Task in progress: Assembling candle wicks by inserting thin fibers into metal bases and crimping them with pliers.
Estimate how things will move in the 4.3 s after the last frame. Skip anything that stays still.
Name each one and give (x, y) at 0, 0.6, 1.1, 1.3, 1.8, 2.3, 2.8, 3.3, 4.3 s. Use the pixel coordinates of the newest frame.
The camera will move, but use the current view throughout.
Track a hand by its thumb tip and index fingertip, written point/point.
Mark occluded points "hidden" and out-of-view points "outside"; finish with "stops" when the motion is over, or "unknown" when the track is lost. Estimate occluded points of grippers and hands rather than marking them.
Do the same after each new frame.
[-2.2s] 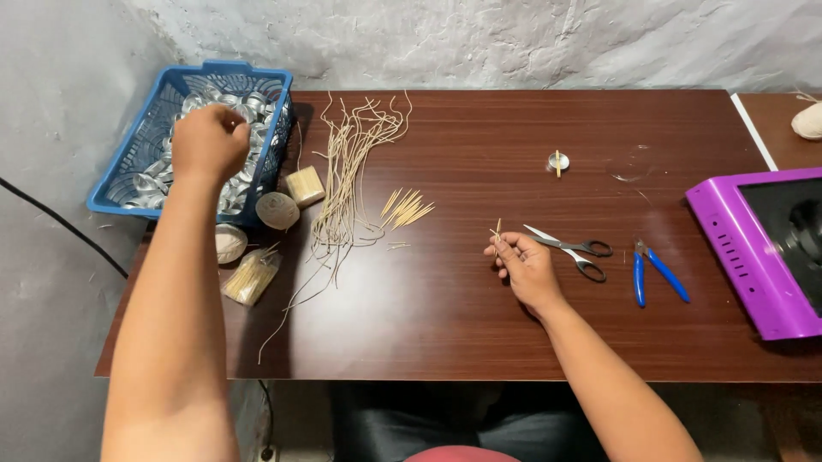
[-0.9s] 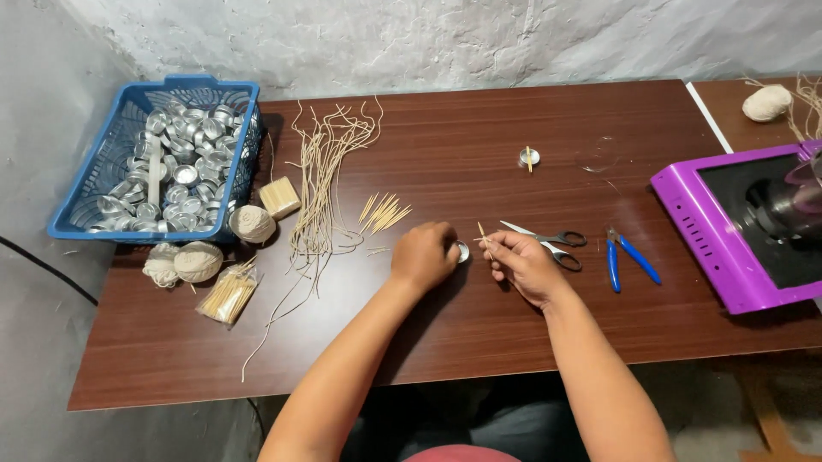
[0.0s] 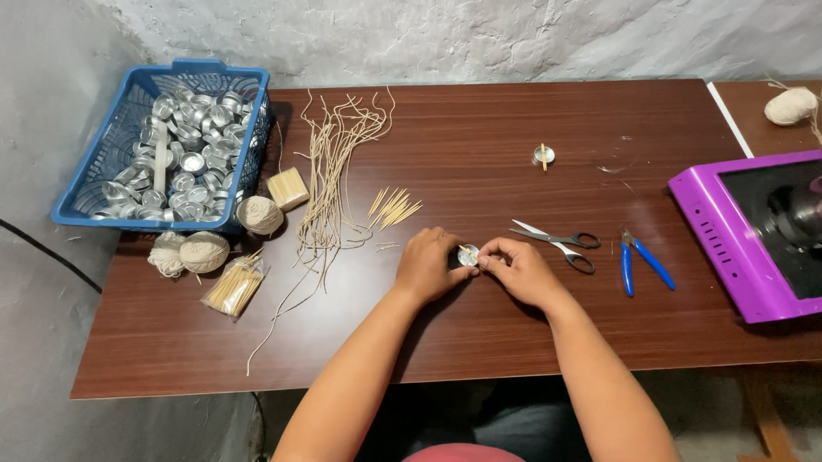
small aluminum tealight cup: (467, 255) (467, 257) (467, 256) (467, 255) (468, 256) (473, 253) (473, 254) (475, 253) (496, 232)
toothpick wick holder with wick: (469, 252) (470, 253) (471, 256) (472, 257) (470, 256) (474, 249) (474, 250) (476, 253) (496, 231)
left hand: (471, 273)/(462, 245) (471, 274)/(460, 247) (471, 275)/(464, 246) (472, 275)/(465, 240) (468, 278)/(466, 224) stops
right hand: (482, 262)/(479, 258) (483, 259)/(478, 253) (477, 260)/(475, 255) (482, 261)/(481, 255) (483, 270)/(480, 259) (485, 265)/(482, 259) (485, 264)/(483, 257) (495, 272)/(489, 242) (497, 248)/(499, 222)

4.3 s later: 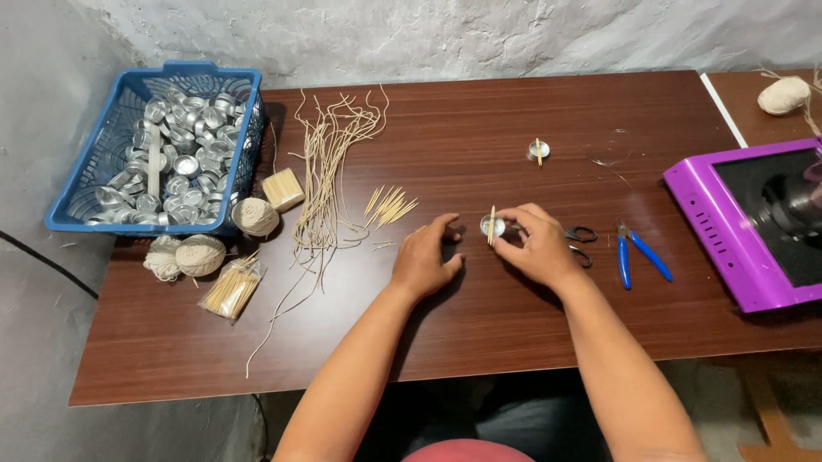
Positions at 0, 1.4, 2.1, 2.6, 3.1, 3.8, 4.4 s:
small aluminum tealight cup: (492, 226) (539, 148) stops
toothpick wick holder with wick: (492, 225) (540, 150) stops
short piece of wick: (383, 245) (383, 245) hidden hidden (369, 176) (369, 189) (411, 208)
pair of wooden toothpicks: hidden hidden hidden hidden hidden (407, 211) (425, 197)
left hand: (459, 260)/(457, 218) (460, 259)/(458, 219) (382, 224)/(382, 216) (377, 239)/(378, 240) (369, 180)/(372, 180) (373, 191)/(365, 186) (410, 210)/(407, 197)
right hand: (494, 242)/(495, 216) (536, 167)/(536, 138) (489, 272)/(489, 267) (485, 264)/(488, 260) (453, 244)/(447, 235) (418, 210)/(424, 205) (434, 211)/(433, 207)

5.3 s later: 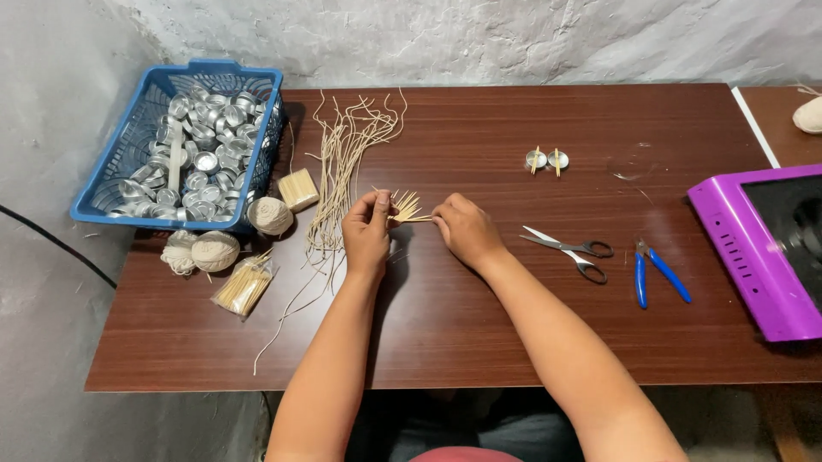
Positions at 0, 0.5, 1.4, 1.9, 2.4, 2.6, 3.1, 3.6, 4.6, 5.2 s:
short piece of wick: (379, 190) (379, 190) (415, 204) (394, 195) (376, 191) (374, 190) (368, 188) (434, 223) (439, 223) (446, 231)
pair of wooden toothpicks: (421, 219) (418, 224) (437, 222) (402, 262) (402, 262) (400, 258) (410, 247) (438, 215) (441, 219) (455, 222)
left hand: (384, 195)/(390, 195) (385, 195)/(390, 197) (412, 206)/(417, 205) (398, 201)/(400, 199) (378, 196)/(381, 195) (378, 194)/(381, 195) (372, 193)/(378, 191) (438, 220)/(440, 215) (442, 227)/(445, 224) (446, 235)/(452, 234)
right hand: (436, 220)/(435, 217) (435, 225)/(435, 220) (459, 218)/(456, 226) (430, 254)/(423, 243) (399, 282)/(413, 269) (412, 264)/(419, 261) (424, 255)/(432, 252) (444, 231)/(445, 216) (454, 224)/(449, 209) (468, 214)/(462, 214)

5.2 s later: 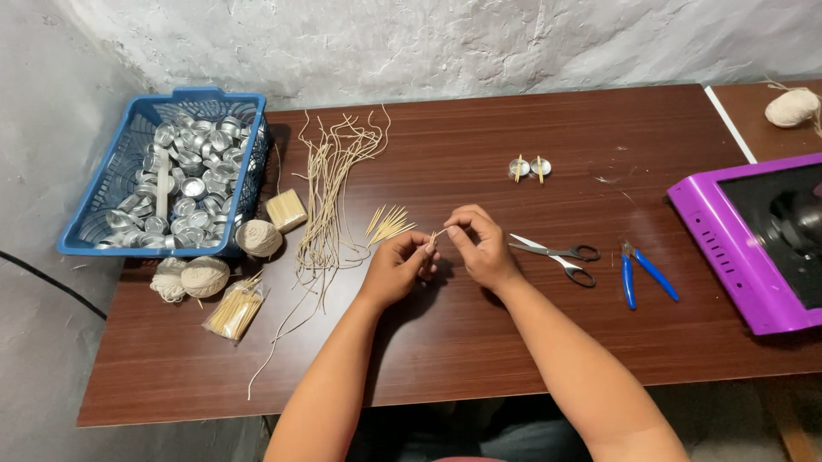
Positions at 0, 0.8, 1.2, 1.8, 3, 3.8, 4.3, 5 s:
left hand: (431, 247)/(437, 245) (436, 245)/(440, 247) (437, 245)/(441, 248) (436, 244)/(440, 247) (435, 245)/(436, 242) (426, 241)/(426, 236) (429, 244)/(416, 239) (436, 245)/(435, 242)
right hand: (451, 226)/(445, 226) (445, 229)/(439, 229) (446, 229)/(441, 228) (445, 232)/(440, 232) (436, 243)/(433, 247) (440, 243)/(434, 235) (437, 240)/(431, 236) (440, 236)/(436, 238)

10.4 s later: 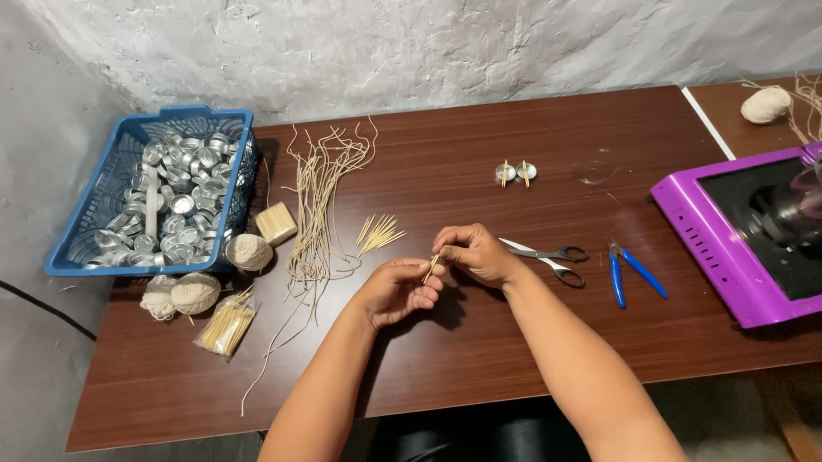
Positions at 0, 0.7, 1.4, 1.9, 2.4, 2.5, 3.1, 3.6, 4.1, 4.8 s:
pair of wooden toothpicks: (432, 267) (440, 267) (442, 257) (442, 268) (443, 260) (443, 258) (440, 247) (451, 254) stops
left hand: (429, 266)/(442, 270) (440, 272)/(445, 274) (440, 262)/(447, 269) (440, 265)/(455, 271) (443, 264)/(448, 271) (440, 263)/(445, 269) (438, 257)/(444, 262) (448, 265)/(454, 271) stops
right hand: (435, 251)/(432, 252) (443, 255)/(441, 257) (443, 250)/(441, 253) (446, 250)/(446, 251) (445, 251)/(444, 254) (444, 250)/(442, 254) (530, 189)/(527, 171) (610, 289)/(602, 279) (597, 269)/(603, 270) (665, 198)/(658, 201)

